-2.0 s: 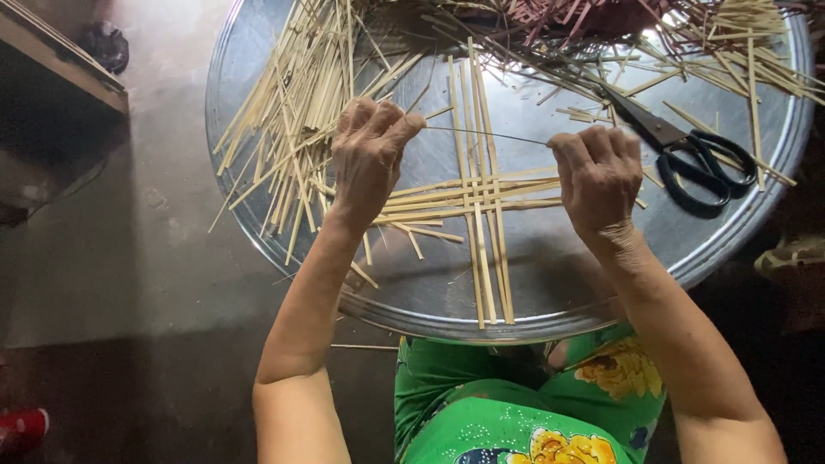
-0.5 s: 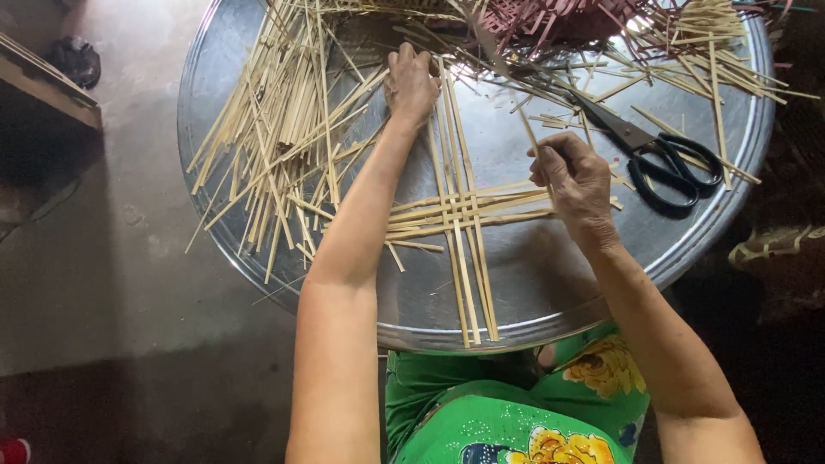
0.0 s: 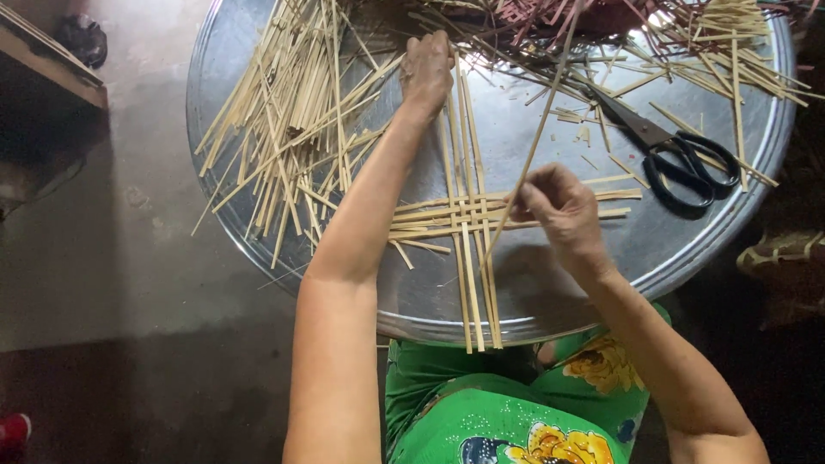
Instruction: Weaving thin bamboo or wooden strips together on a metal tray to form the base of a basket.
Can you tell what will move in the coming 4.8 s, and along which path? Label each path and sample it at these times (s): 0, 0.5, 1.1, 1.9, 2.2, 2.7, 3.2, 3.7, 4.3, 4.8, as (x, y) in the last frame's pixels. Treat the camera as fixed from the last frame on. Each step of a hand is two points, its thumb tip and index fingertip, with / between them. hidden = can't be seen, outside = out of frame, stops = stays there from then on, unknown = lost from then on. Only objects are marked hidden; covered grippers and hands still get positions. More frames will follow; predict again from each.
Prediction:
thin bamboo strip: (538, 135) (533, 141) hidden hidden (532, 121) (506, 48) (479, 58) (481, 53) (487, 47) (479, 42)
left hand: (445, 60)/(449, 63) (534, 160)/(526, 167) (487, 126)/(500, 139) (442, 99)/(466, 90) (444, 98)/(470, 100) (432, 100)/(436, 102) (445, 121)/(437, 101) (447, 116)/(441, 102) (454, 117)/(443, 99) (436, 64)/(447, 90)
right hand: (525, 190)/(522, 190) (516, 189)/(517, 183) (662, 327)/(637, 318) (621, 167)/(677, 98) (600, 144)/(610, 134) (547, 118)/(530, 116) (499, 103)/(487, 107) (498, 96)/(485, 98) (498, 89)/(484, 87) (495, 91)/(483, 91)

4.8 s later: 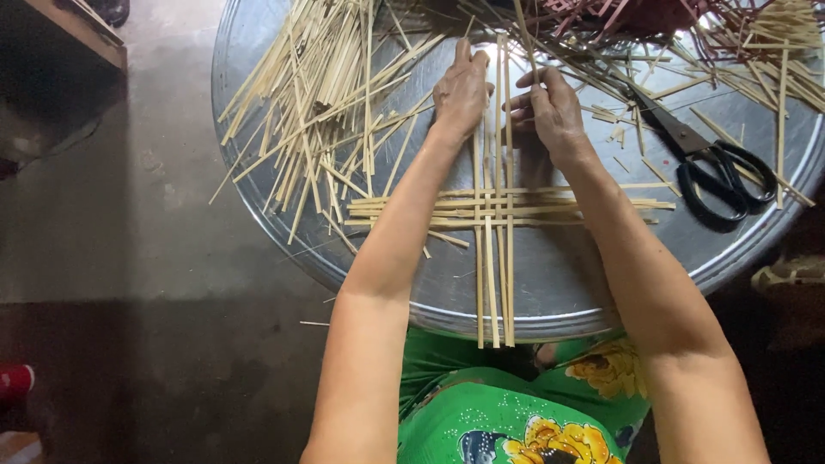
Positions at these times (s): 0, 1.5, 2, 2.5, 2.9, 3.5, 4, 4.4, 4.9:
woven bamboo strip lattice: (492, 208) (495, 228) (494, 230) (495, 234) (497, 236) (498, 238) stops
thin bamboo strip: (525, 34) (489, 36) (476, 36) (476, 37) (469, 30) (460, 30) (510, 136) (487, 168) (505, 170)
left hand: (477, 53)/(483, 82) (484, 84)/(485, 64) (494, 99)/(482, 90) (491, 123)/(484, 110) (500, 127)/(497, 111) (512, 120)/(504, 112) (503, 123)/(500, 112) (499, 123)/(490, 118) (493, 165)/(484, 145)
right hand: (535, 87)/(522, 86) (507, 109)/(518, 102) (499, 115)/(512, 106) (502, 119)/(510, 104) (528, 85)/(511, 94) (544, 94)/(533, 92) (555, 122)/(546, 136) (559, 146)/(552, 154) (498, 229)/(501, 193)

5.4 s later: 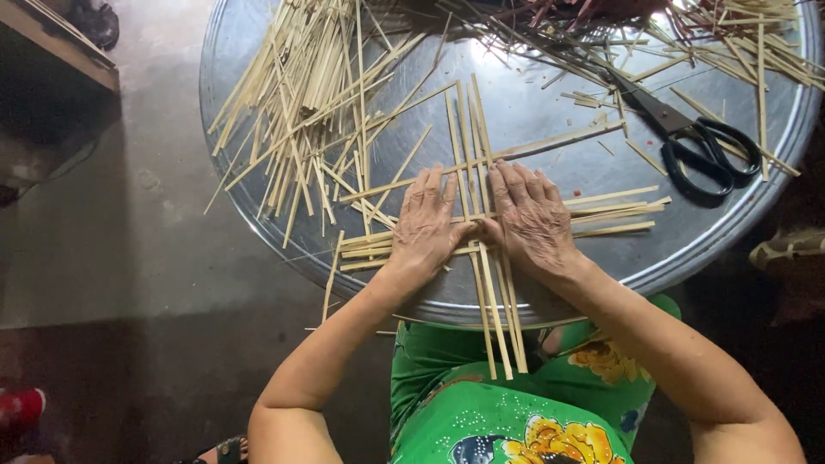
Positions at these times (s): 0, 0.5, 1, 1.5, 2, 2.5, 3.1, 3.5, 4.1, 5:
thin bamboo strip: (483, 161) (481, 166) (485, 182) (488, 193) (489, 203) stops
left hand: (477, 226)/(455, 177) (479, 228)/(456, 178) (481, 230)/(454, 188) (480, 230)/(455, 200) (480, 231)/(458, 214) (478, 230)/(459, 215) (476, 233)/(460, 218) (418, 215)/(420, 197) (356, 194)/(356, 177) (374, 234)/(382, 195)
right hand: (477, 220)/(492, 168) (478, 225)/(488, 164) (482, 222)/(477, 177) (484, 223)/(482, 188) (479, 224)/(489, 203) (480, 225)/(492, 206) (483, 224)/(492, 207) (512, 205)/(502, 197) (485, 261)/(469, 248) (485, 261)/(469, 253)

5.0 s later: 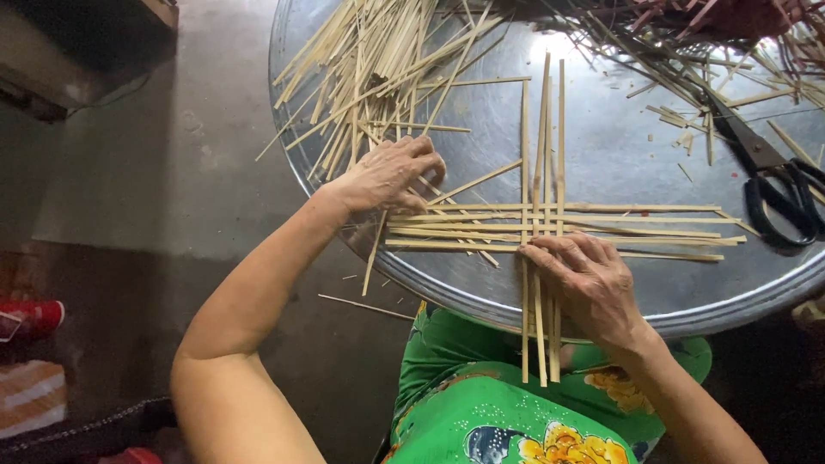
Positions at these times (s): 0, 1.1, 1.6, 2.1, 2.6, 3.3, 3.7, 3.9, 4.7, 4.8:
thin bamboo strip: (387, 85) (387, 85) (387, 85) (387, 85) (387, 85) (387, 85) (387, 85) (387, 85) (397, 114) (398, 118)
small bunch of short bamboo offcuts: (432, 193) (416, 195) (436, 208) (386, 180) (364, 194) (352, 202) (360, 191) stops
left hand: (423, 214)/(439, 176) (415, 175)/(428, 167) (448, 199)/(443, 193) (389, 165)/(383, 153) (379, 164)/(381, 161) (385, 150)/(381, 145) (357, 122)/(347, 103) (374, 140)/(371, 130) (382, 136)/(385, 127) (380, 141)/(385, 132)

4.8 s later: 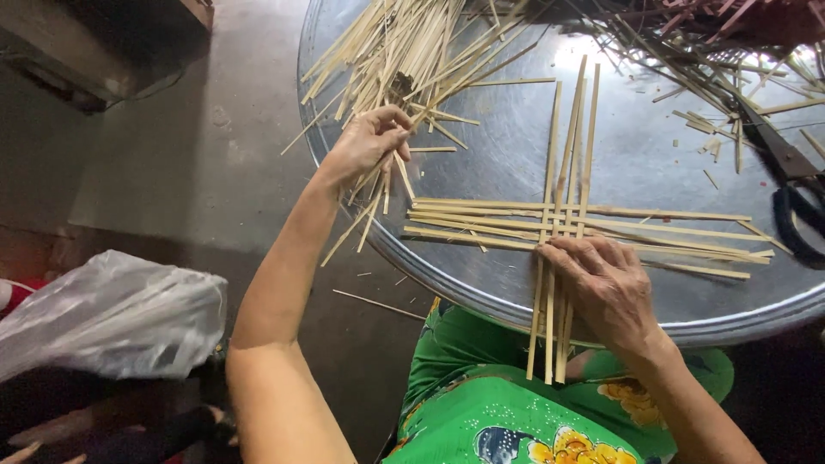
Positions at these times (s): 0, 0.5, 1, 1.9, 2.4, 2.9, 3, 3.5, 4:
thin bamboo strip: (424, 113) (547, 201) (582, 135) (519, 146) (521, 145) (477, 206) (476, 205) (485, 205) (610, 88)
left hand: (406, 135)/(411, 127) (461, 193)/(481, 191) (449, 132)/(450, 127) (585, 218)/(596, 206) (578, 213)/(600, 202) (564, 213)/(599, 200) (560, 214)/(598, 201) (563, 211)/(595, 202) (584, 123)/(585, 126)
right hand: (557, 264)/(540, 251) (665, 195)/(663, 175) (718, 186)/(714, 190) (596, 223)/(603, 204) (598, 215)/(606, 203) (571, 285)/(586, 261) (574, 289)/(588, 262) (583, 268)/(596, 252) (620, 182)/(598, 180)

